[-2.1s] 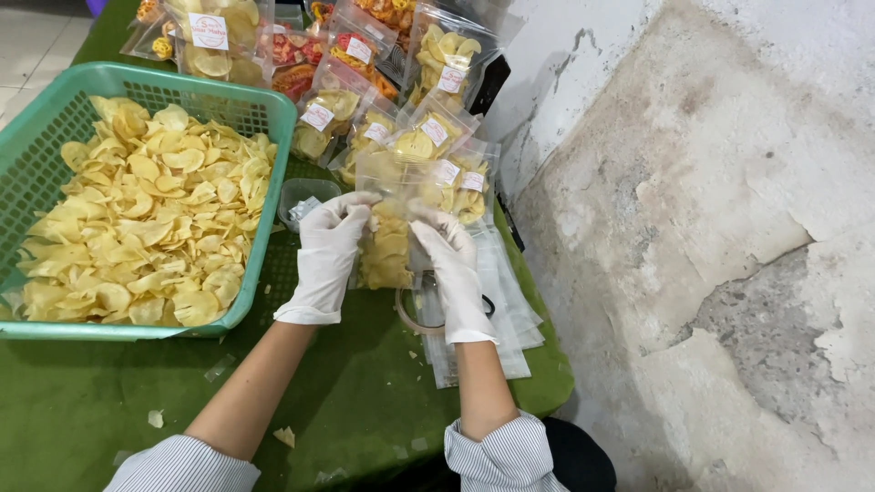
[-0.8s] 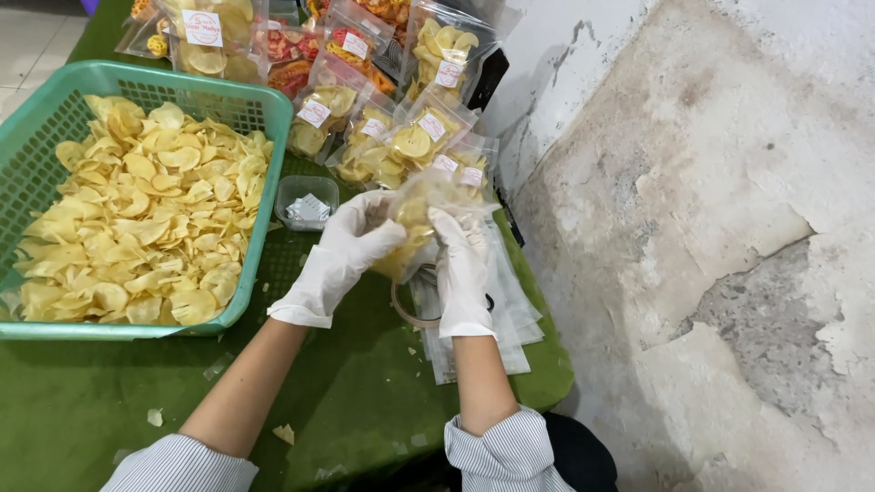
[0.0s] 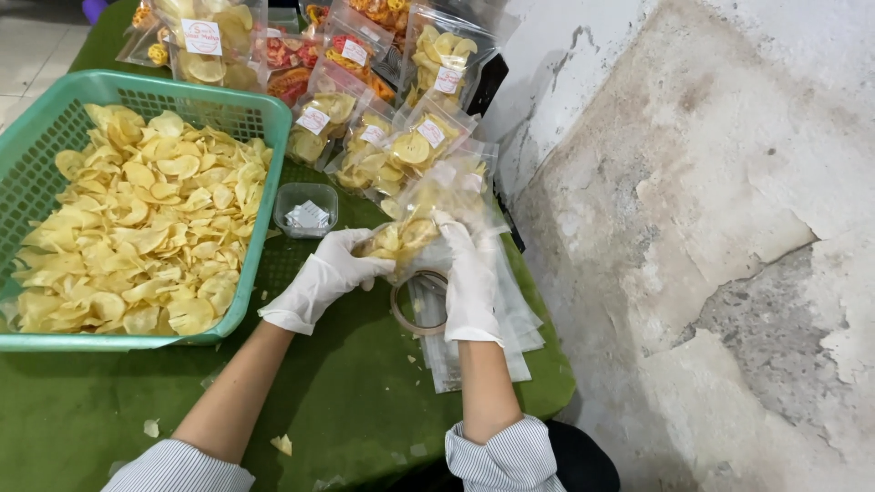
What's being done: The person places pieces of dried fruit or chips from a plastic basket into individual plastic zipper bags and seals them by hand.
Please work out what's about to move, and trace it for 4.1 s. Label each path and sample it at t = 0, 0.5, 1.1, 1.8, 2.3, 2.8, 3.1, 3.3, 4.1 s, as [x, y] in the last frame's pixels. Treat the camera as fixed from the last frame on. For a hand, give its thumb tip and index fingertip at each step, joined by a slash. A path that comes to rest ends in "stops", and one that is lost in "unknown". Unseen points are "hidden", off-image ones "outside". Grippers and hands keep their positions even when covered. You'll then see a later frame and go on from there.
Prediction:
clear zipper bag of chips: [427, 227] [425, 233] [436, 238] [435, 250] [437, 268] [424, 279] [405, 289] stops
left hand: [397, 271]/[394, 245] [395, 273]/[396, 258] [403, 271]/[401, 261] [393, 296]/[394, 290] [405, 329]/[405, 324] [377, 220]/[378, 237] [158, 236]/[115, 259] [160, 253]/[117, 262] [155, 255]/[162, 210]
right hand: [432, 212]/[447, 206] [430, 210]/[439, 205] [472, 214]/[474, 214] [495, 215]/[478, 215] [510, 216]/[433, 197] [484, 220]/[405, 209] [466, 223]/[388, 223] [462, 221]/[387, 222] [459, 220]/[379, 219]

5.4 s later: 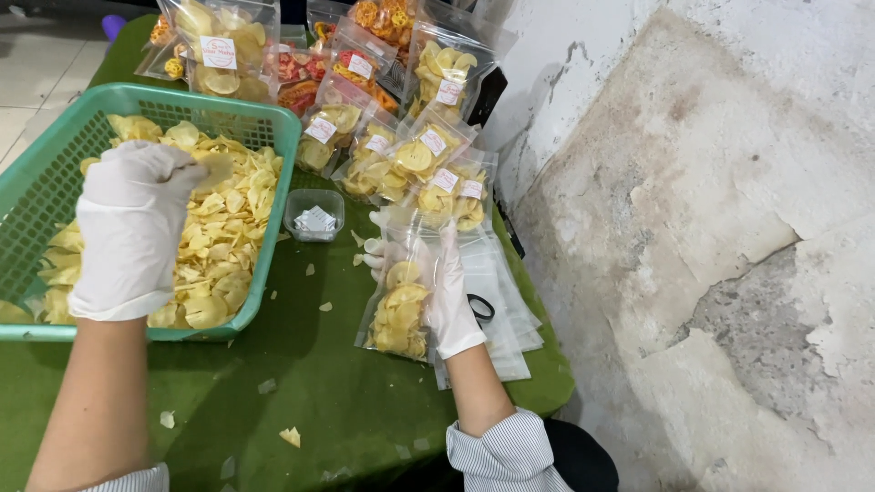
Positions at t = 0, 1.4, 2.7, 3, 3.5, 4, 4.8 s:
left hand: [207, 174]/[206, 172] [419, 247]/[431, 209] [496, 198]/[457, 171] [498, 193]/[460, 175] [495, 193]/[463, 190] [494, 186]/[445, 177] [232, 187]/[220, 161]
right hand: [455, 225]/[383, 224] [443, 223]/[437, 201] [432, 223]/[374, 237] [429, 216]/[378, 219] [444, 224]/[392, 213] [453, 224]/[418, 219] [460, 223]/[448, 215]

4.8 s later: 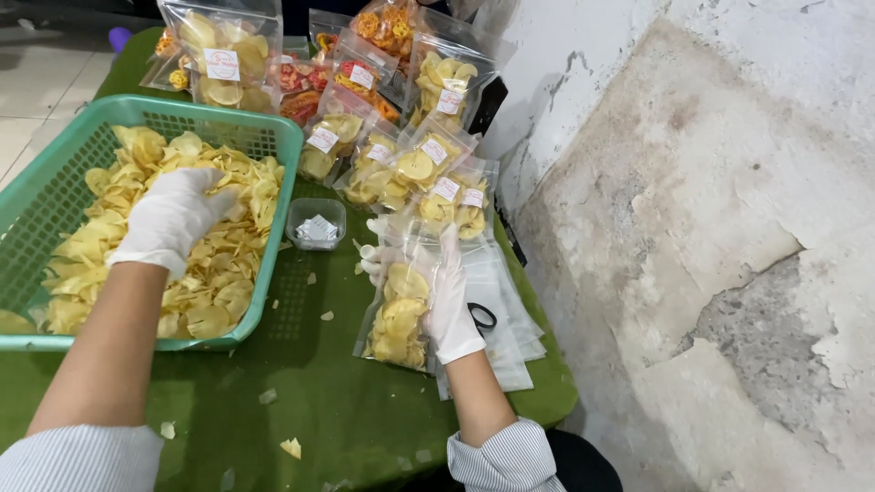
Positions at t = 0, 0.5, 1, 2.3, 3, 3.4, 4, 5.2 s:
small bunch of yellow chips: hidden hidden hidden hidden [412, 210] [407, 235] hidden hidden
left hand: [232, 198]/[220, 173] [259, 204]/[250, 196] [263, 231]/[257, 200] [239, 161]/[218, 149] [408, 213]/[404, 213] [420, 200]/[410, 216] [369, 178]/[373, 192] [262, 180]/[230, 162]
right hand: [459, 233]/[448, 225] [459, 224]/[405, 232] [458, 228]/[398, 236] [452, 231]/[411, 218] [450, 237]/[431, 232] [457, 231]/[425, 236] [470, 238]/[421, 229] [450, 219]/[406, 226]

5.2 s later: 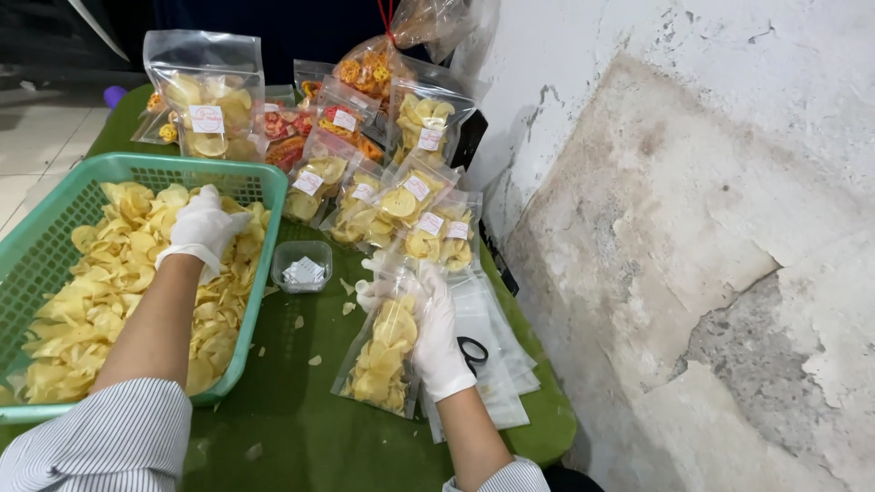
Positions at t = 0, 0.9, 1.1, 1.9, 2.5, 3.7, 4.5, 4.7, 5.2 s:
clear zipper bag of chips: [387, 339] [384, 338] [384, 339] [384, 339] [378, 344] [372, 350] [377, 342] [377, 340] [379, 312]
small bunch of yellow chips: hidden hidden hidden hidden [266, 229] [385, 253] [386, 288] hidden hidden
left hand: [251, 223]/[219, 207] [240, 253]/[231, 222] [229, 237]/[224, 226] [221, 260]/[216, 238] [281, 227]/[268, 217] [405, 247]/[394, 245] [388, 261]/[390, 262] [386, 259]/[388, 272] [358, 264]/[363, 252]
right hand: [428, 255]/[385, 264] [418, 265]/[380, 261] [419, 266]/[381, 259] [418, 268]/[379, 260] [414, 272]/[366, 264] [403, 267]/[362, 280] [410, 274]/[384, 262] [416, 277]/[394, 266] [431, 261]/[430, 264]

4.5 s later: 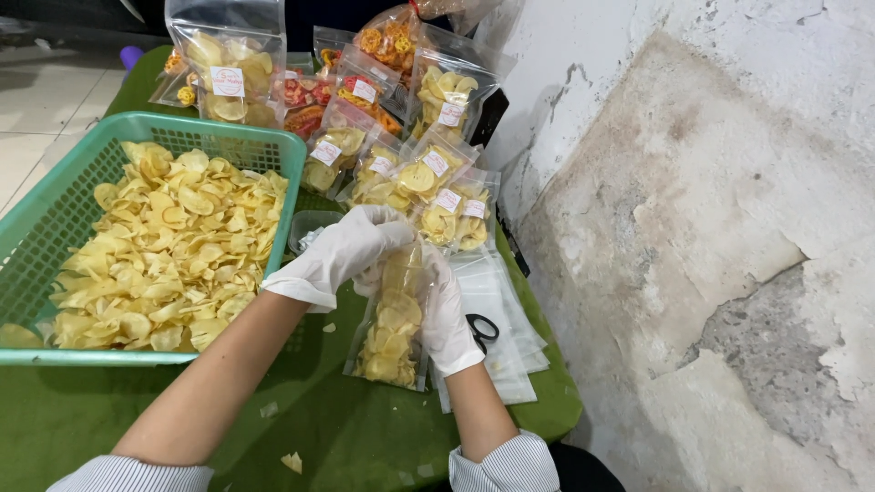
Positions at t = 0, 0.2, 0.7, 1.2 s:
clear zipper bag of chips: [394, 316] [395, 313] [396, 287] [397, 282]
left hand: [409, 236]/[410, 238] [408, 233]/[409, 246] [378, 236]/[384, 226] [393, 244]/[400, 246]
right hand: [430, 250]/[404, 236] [435, 254]/[413, 241] [450, 239]/[448, 242] [437, 237]/[433, 243]

